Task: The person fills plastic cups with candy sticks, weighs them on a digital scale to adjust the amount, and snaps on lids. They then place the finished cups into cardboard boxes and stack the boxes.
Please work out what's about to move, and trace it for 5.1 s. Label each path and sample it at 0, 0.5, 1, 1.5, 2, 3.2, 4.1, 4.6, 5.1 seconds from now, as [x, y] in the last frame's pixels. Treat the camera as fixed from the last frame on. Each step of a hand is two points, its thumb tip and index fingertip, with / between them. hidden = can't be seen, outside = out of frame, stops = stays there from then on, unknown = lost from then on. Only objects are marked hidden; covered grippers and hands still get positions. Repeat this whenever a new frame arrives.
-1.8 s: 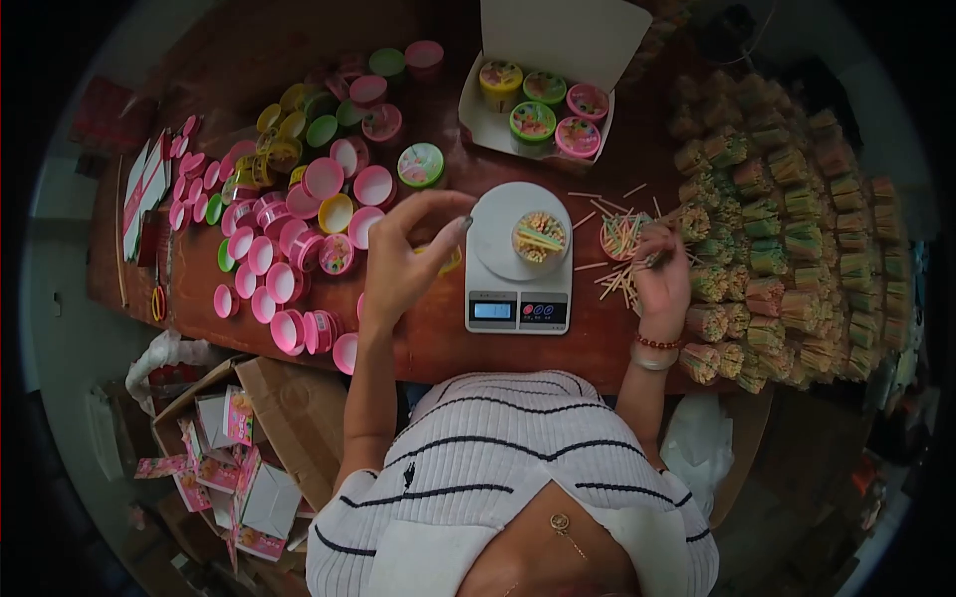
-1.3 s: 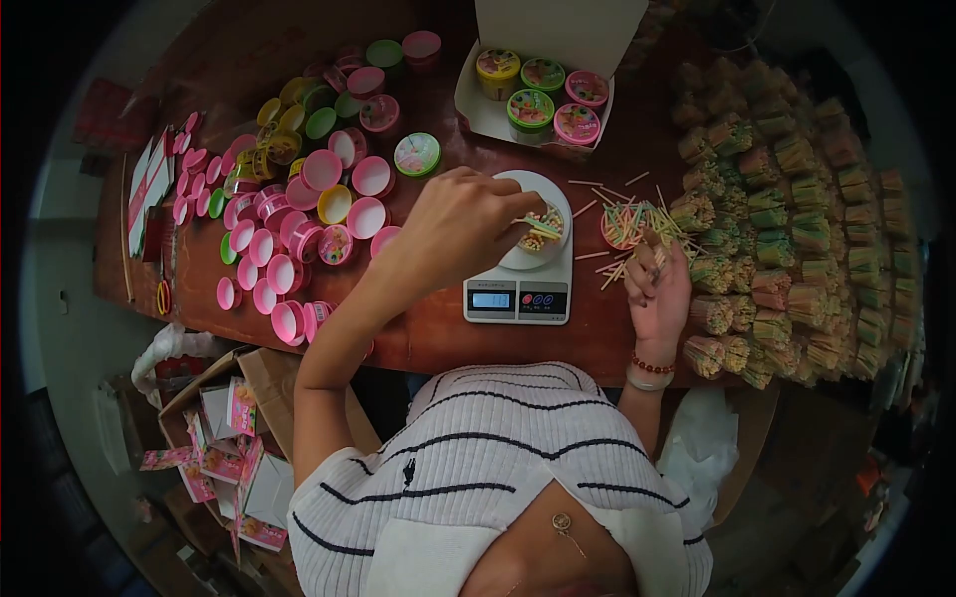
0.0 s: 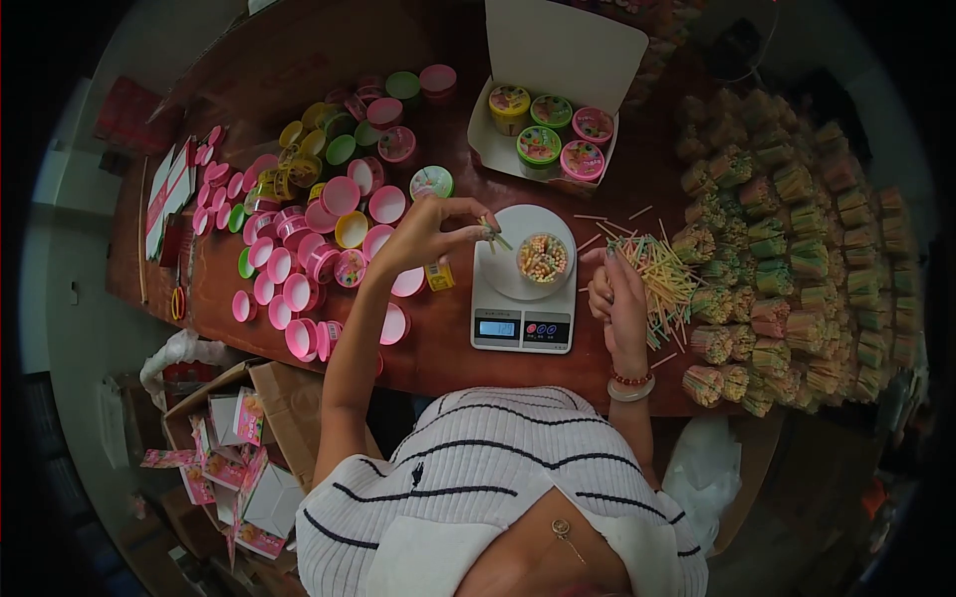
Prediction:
yellow plastic lid: [439, 275] [439, 275] [439, 275] [439, 275] [439, 275] [439, 275] [437, 241] [498, 263] [514, 242]
small bunch of candy sticks: [609, 281] [566, 275] [566, 293] [584, 285] [599, 290] [621, 271] [634, 264] hidden hidden
left hand: [483, 233]/[486, 233] [492, 233]/[498, 221] [505, 247]/[505, 243] [528, 263]/[536, 237] [577, 296]/[591, 282] [526, 264]/[535, 253] [449, 261]/[430, 217] [516, 282]/[513, 201] [529, 254]/[529, 185]
right hand: [612, 253]/[587, 260] [523, 286]/[550, 232] [518, 288]/[545, 238] [534, 296]/[581, 227] [641, 270]/[585, 229] [612, 276]/[612, 257] [619, 264]/[639, 238] [514, 307]/[532, 230] [597, 251]/[543, 230]

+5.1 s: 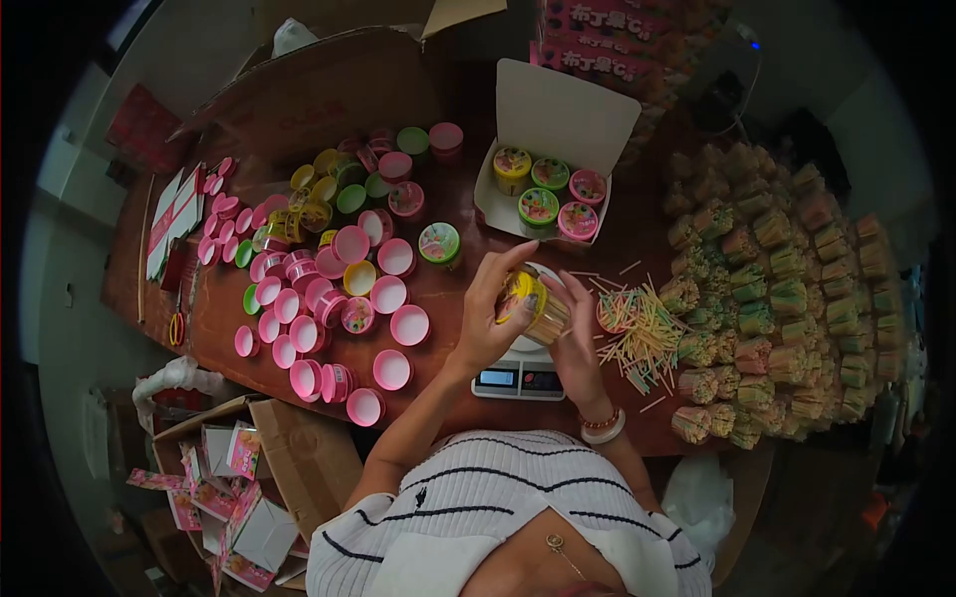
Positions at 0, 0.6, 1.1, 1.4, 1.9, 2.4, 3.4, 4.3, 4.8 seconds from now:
clear cup of candy sticks: [542, 309] [552, 293] [515, 216] [497, 203] [499, 202] [500, 202] hidden hidden hidden
yellow plastic lid: [521, 298] [537, 281] [508, 192] [505, 192] [502, 193] [500, 194] hidden hidden hidden
pink cardboard candy box: [545, 191] [545, 191] [545, 191] [545, 191] [546, 190] [539, 190] [534, 192] [539, 193] outside
left hand: [534, 308]/[534, 247] [556, 289]/[546, 219] [527, 205]/[534, 157] [520, 174]/[504, 134] [519, 165]/[497, 140] [491, 156]/[501, 137] [472, 206]/[482, 176] [487, 228]/[513, 168] [517, 87]/outside
right hand: [593, 305]/[544, 287] [589, 298]/[562, 272] [593, 267]/[571, 270] [608, 210]/[624, 198] [565, 198]/[602, 176] [610, 185]/[605, 177] [590, 240]/[603, 222] [556, 238]/[578, 186] [744, 113]/[800, 51]

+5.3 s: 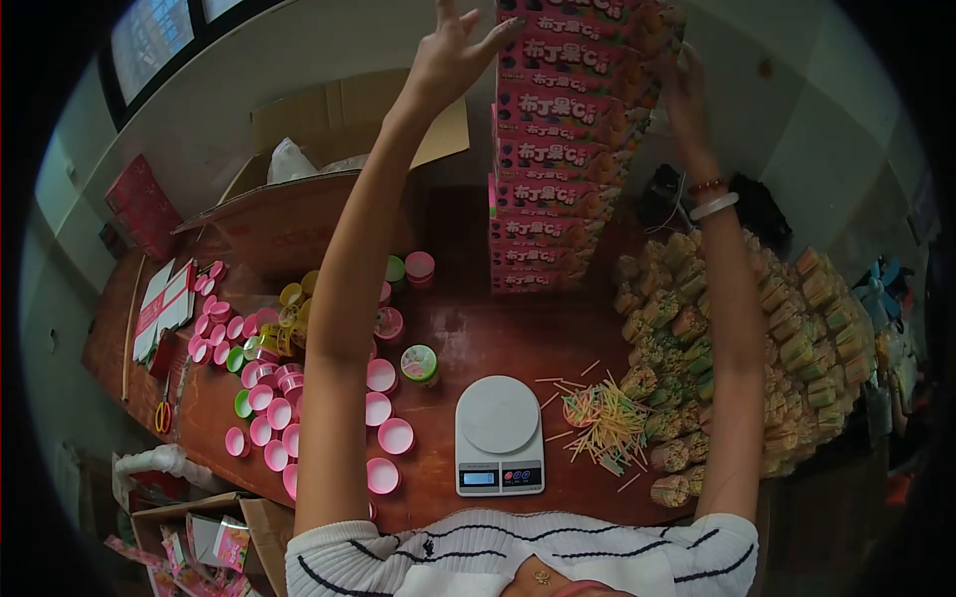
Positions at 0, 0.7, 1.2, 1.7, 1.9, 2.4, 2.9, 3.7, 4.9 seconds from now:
stack of pink candy boxes: [565, 157] [563, 153] [566, 159] [577, 159] [561, 165] [548, 157] [562, 178] [569, 182] [572, 163]
left hand: [508, 41]/[460, 8] [526, 148]/[476, 112] [526, 194]/[479, 151] [501, 289]/[493, 267] [503, 279]/[500, 268] [527, 258]/[527, 243] [536, 243]/[532, 232] [549, 205]/[530, 176] [587, 72]/[599, 43]
right hand: [649, 66]/[668, 41] [637, 125]/[614, 139] [638, 160]/[617, 159] [557, 282]/[575, 269] [563, 277]/[582, 270] [582, 257]/[597, 252] [584, 245]/[598, 241] [586, 185]/[616, 176] unknown

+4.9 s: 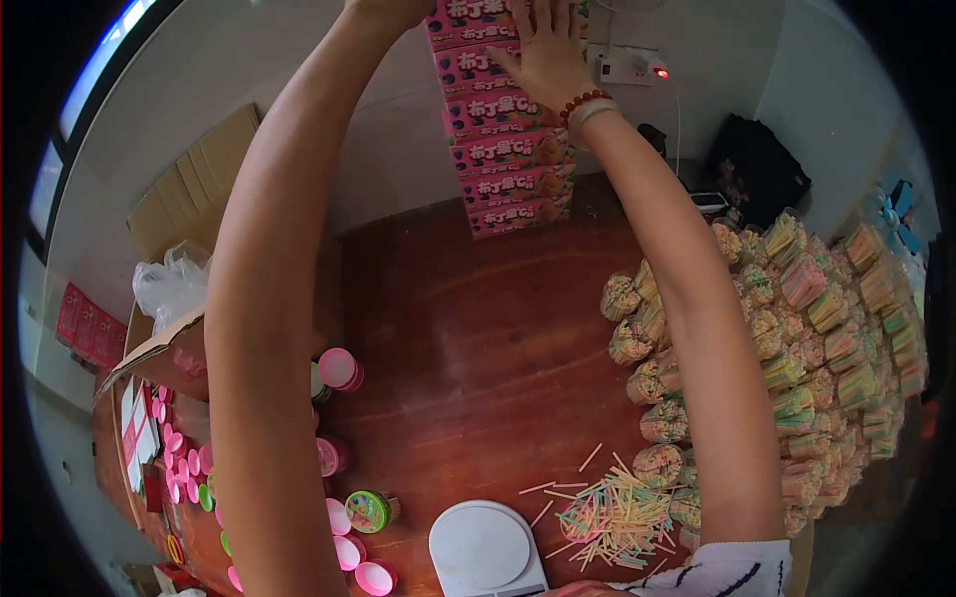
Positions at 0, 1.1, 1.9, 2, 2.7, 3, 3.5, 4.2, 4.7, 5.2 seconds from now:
stack of pink candy boxes: [505, 107] [515, 54] stops
empty pink box with white interior: hidden hidden outside outside hidden [276, 567] [499, 375] [520, 328] [542, 275] [547, 305]
empty pink box with white interior: hidden outside outside outside outside outside outside outside outside [392, 361]

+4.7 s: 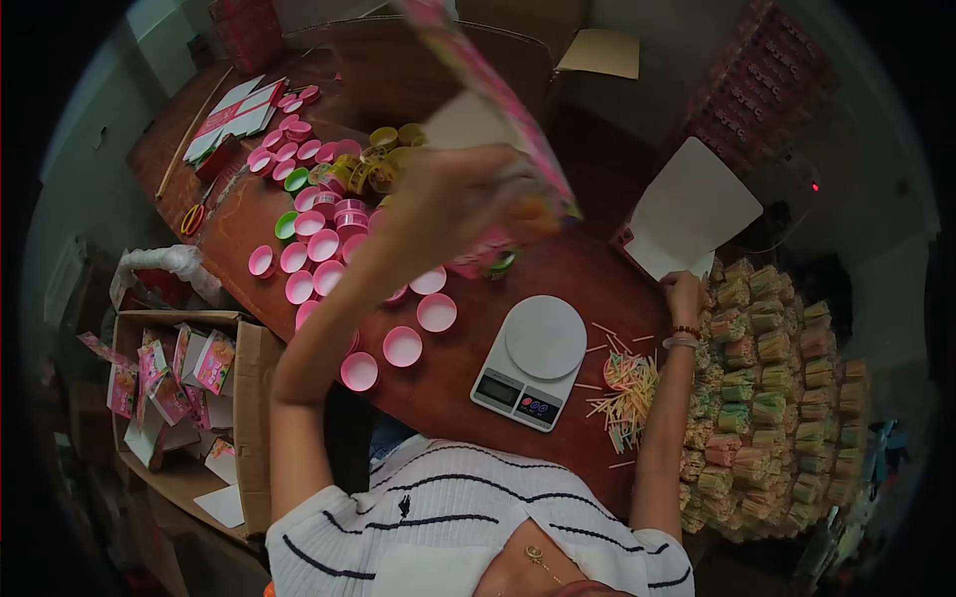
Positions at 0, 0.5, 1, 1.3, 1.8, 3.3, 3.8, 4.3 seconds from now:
empty pink box with white interior: [485, 172] [587, 188] [586, 202] stops
clear cup of candy sticks: hidden hidden hidden [832, 431] [817, 444] [558, 333] [561, 352] [603, 372]
left hand: [517, 188]/[521, 172] [652, 233]/[634, 212] [490, 237]/[504, 219] [466, 264]/[482, 243] [434, 265]/[444, 244] [516, 250]/[526, 224] [543, 371]/[588, 318] [595, 374]/[631, 352]
right hand: [669, 283]/[664, 281] [640, 285]/[652, 261] [753, 365]/[777, 356] [823, 408]/[845, 424] [812, 423]/[828, 428] [590, 368]/[633, 345] [548, 371]/[584, 323] [631, 369]/[611, 338]

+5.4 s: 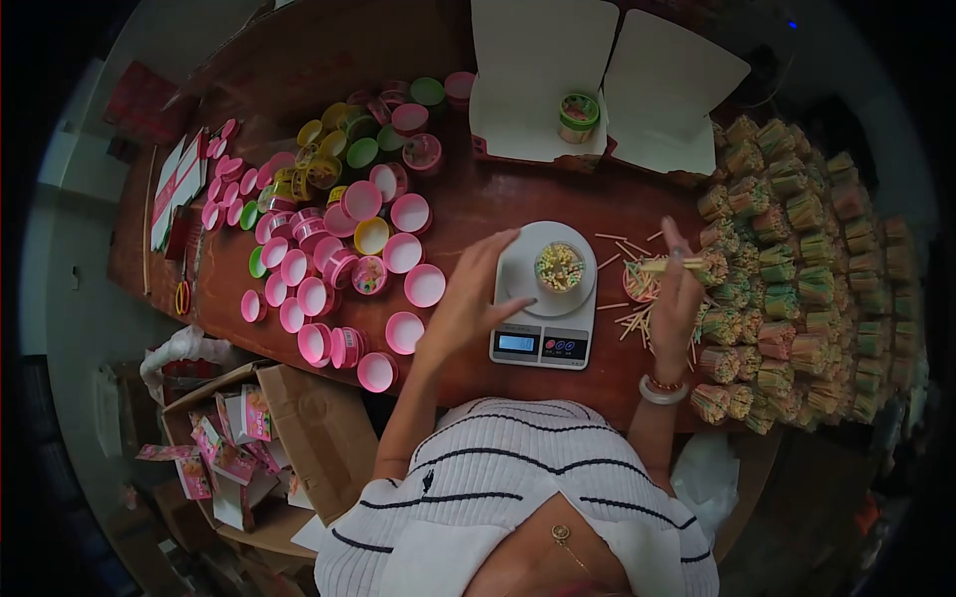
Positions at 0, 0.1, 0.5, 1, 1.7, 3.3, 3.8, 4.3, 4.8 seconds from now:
clear cup of candy sticks: [559, 269] [559, 269] [559, 269] [559, 269] [559, 269] [553, 275] [597, 295] [608, 294] [616, 301]
pink plastic lid: [402, 252] [402, 252] [402, 252] [402, 252] [402, 255] [543, 264] [584, 284] [596, 268] [615, 291]
small bunch of candy sticks: [668, 266] [700, 278] [666, 287] hidden hidden hidden hidden hidden hidden
left hand: [525, 295]/[512, 228] [459, 270]/[437, 221] [388, 274]/[394, 232] [406, 266]/[415, 223] [407, 264]/[407, 230] [551, 291]/[549, 226] [600, 282]/[605, 243] [614, 281]/[620, 221] [630, 323]/[660, 245]
right hand: [674, 253]/[664, 223] [691, 274]/[688, 251] [672, 296]/[679, 264] [646, 290]/[647, 259] [554, 281]/[557, 274] [546, 291]/[571, 247] [626, 272]/[591, 258] [662, 269]/[609, 259] [632, 257]/[592, 250]

